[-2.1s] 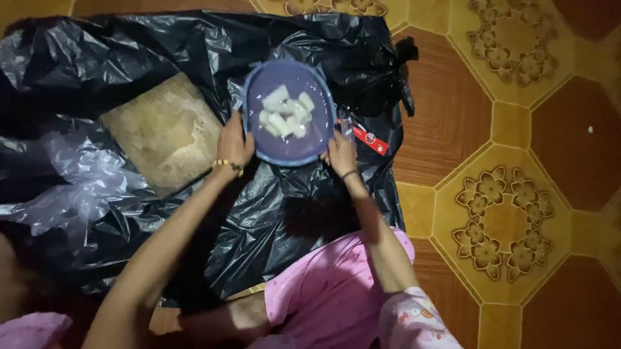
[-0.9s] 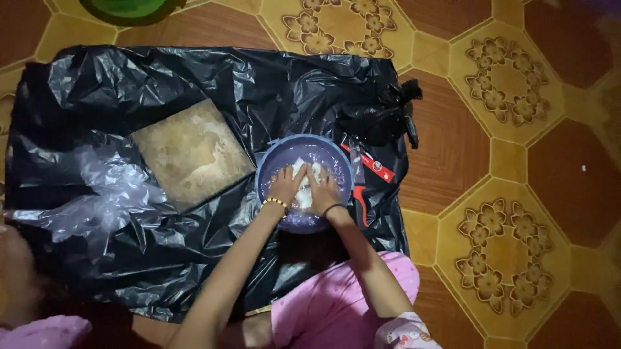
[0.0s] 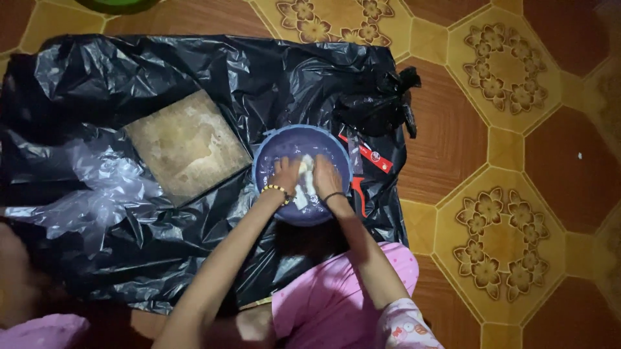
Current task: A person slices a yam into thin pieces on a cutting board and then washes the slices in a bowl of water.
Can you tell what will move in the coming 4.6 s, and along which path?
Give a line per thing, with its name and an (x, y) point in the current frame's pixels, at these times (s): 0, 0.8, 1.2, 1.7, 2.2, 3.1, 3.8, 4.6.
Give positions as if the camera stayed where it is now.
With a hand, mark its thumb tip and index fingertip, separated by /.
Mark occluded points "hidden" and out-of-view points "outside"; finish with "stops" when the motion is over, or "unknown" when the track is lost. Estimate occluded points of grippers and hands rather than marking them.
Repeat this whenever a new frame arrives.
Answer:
bunch of white yam pieces: (306, 180) (300, 168) (299, 177) (300, 176) (300, 178) (301, 175) (308, 169) (304, 184)
left hand: (293, 189)/(297, 162) (297, 179)/(297, 165) (292, 172)/(296, 161) (284, 188)/(298, 161) (294, 174)/(292, 159) (300, 179)/(296, 181) (293, 171)/(304, 159) (297, 166)/(293, 174)
right hand: (316, 167)/(315, 165) (301, 185)/(304, 167) (319, 169)/(307, 163) (309, 196)/(304, 162) (305, 177)/(302, 163) (305, 203)/(301, 165) (313, 156)/(320, 148) (313, 167)/(312, 158)

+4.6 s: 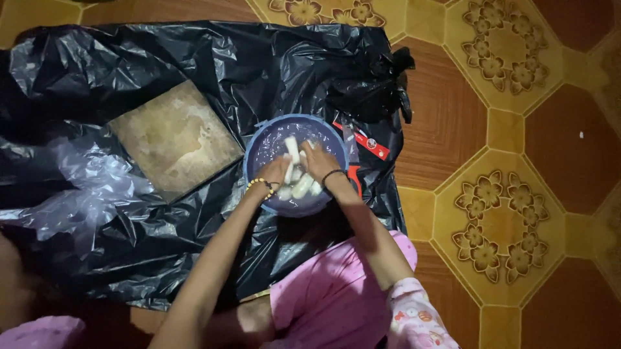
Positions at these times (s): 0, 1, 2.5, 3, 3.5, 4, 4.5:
bunch of white yam pieces: (297, 174) (288, 165) (297, 162) (291, 158) stops
red-handled knife: (352, 163) (352, 163) (352, 163) (348, 155) (358, 158) (308, 174) (316, 189)
left hand: (289, 157)/(285, 166) (278, 171)/(283, 160) (304, 167)/(295, 166) (302, 174)/(303, 170) (286, 171)/(288, 174) (315, 212)/(320, 181) (296, 175)/(296, 149)
right hand: (304, 157)/(303, 148) (288, 186)/(284, 164) (309, 191)/(306, 182) (345, 177)/(360, 170) (358, 179)/(370, 177) (318, 213)/(330, 201) (327, 229)/(337, 216)

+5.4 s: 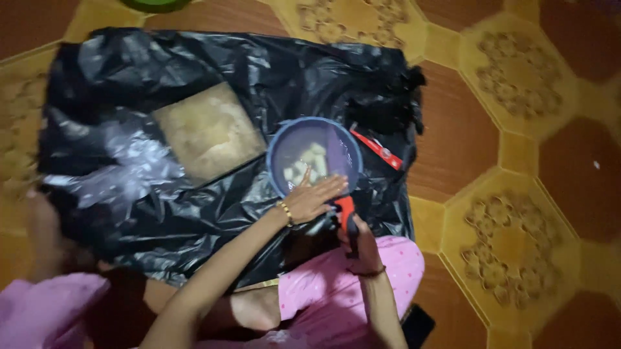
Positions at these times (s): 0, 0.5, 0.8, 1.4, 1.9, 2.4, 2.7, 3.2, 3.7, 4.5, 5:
red-handled knife: (342, 189) (364, 200) (372, 182) (367, 153) (355, 157) stops
clear plastic bag: (121, 170) (121, 170) (121, 170) (121, 170) (121, 170) (105, 168) (28, 201) outside outside hidden hidden
left hand: (331, 210)/(345, 184) (307, 173)/(310, 171) (309, 178)/(310, 177) (310, 188)/(309, 188) (301, 194)/(300, 189) (162, 268)/(163, 267) (292, 199)/(292, 196) (275, 202)/(278, 195) (272, 167)/(277, 149) (145, 118)/(152, 100) (142, 123)/(139, 125)
right hand: (354, 214)/(338, 219) (374, 234)/(360, 230) (376, 220)/(378, 212) (359, 180)/(371, 176) (374, 157)/(379, 156) (111, 185)/(108, 165) (11, 203)/(17, 198) outside (281, 188)/(280, 184) (208, 254)/(203, 245) (201, 206)/(203, 188)

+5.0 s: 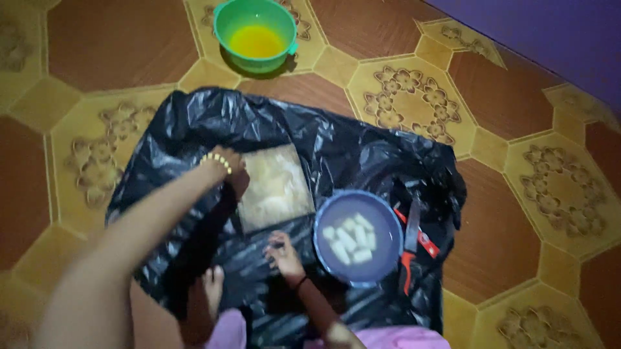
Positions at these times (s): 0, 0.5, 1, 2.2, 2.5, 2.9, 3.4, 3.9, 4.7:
square wooden cutting board: (274, 187) (272, 189) (265, 178) (261, 163) stops
green bowl with handles: (255, 33) (255, 33) (255, 33) (275, 6) (277, 13) (289, 30) (340, 70) (353, 101) (365, 91)
left hand: (241, 167)/(235, 167) (237, 163)/(233, 159) (228, 162)/(222, 153) (234, 204)/(231, 189) (237, 214)/(235, 195) (234, 211)/(232, 196) (248, 195)/(252, 177) (268, 206)/(273, 189) (274, 223)/(280, 207)
right hand: (269, 251)/(274, 234) (296, 211)/(319, 207) (290, 202)/(308, 196) (292, 42)/(290, 49) (297, 50)/(295, 54) (319, 67)/(315, 70) (374, 121)/(368, 122) (378, 149)/(374, 147) (415, 162)/(414, 169)

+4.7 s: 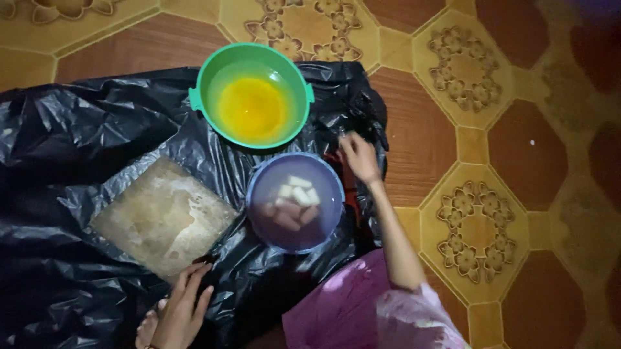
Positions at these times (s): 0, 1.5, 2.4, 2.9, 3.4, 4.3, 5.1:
red-handled knife: (349, 186) (353, 173) (353, 139) (300, 98) (306, 91) (292, 98) (297, 98)
red knife packaging card: (342, 158) (342, 158) (342, 158) (342, 158) (322, 158) hidden (392, 220)
left hand: (211, 292)/(209, 268) (235, 323)/(232, 299) (235, 319)/(237, 303) (238, 326)/(242, 314) (341, 163)/(336, 163) (235, 271)/(226, 276) (145, 300)/(136, 314)
right hand: (343, 141)/(344, 146) (337, 191)/(339, 190) (369, 175)/(377, 162) (339, 129)/(341, 115) (355, 120)/(352, 99) (319, 116)/(314, 108) (332, 114)/(326, 109)

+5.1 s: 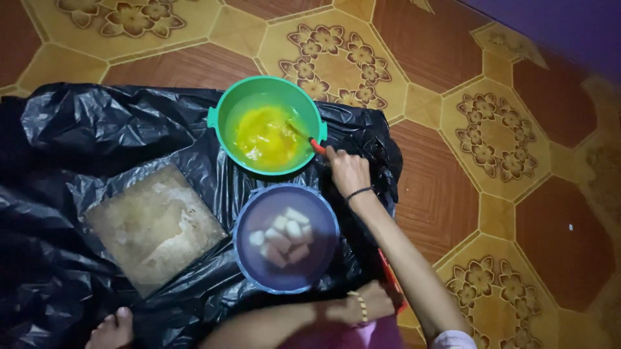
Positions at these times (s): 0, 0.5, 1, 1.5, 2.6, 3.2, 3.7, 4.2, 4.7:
bunch of white yam pieces: (282, 237) (282, 237) (282, 237) (282, 237) (282, 237) (282, 237) (282, 237) (281, 234) (267, 237)
red-handled knife: (308, 139) (282, 152) (288, 142) (278, 161) (277, 165) (303, 159) (313, 180) (298, 179) (302, 160)
left hand: (124, 308)/(111, 320) (196, 320)/(203, 314) outside/(106, 316) (134, 339)/(147, 325) (124, 304)/(138, 292) (228, 267)/(227, 267) (277, 219)/(278, 215) (280, 234)/(283, 231) (283, 218)/(287, 211)
right hand: (337, 159)/(333, 153) (314, 168)/(311, 163) (316, 162)/(317, 156) (312, 163)/(304, 156) (306, 193)/(305, 178) (317, 202)/(323, 189) (317, 205)/(319, 207) (293, 199)/(307, 196) (289, 194)/(296, 196)

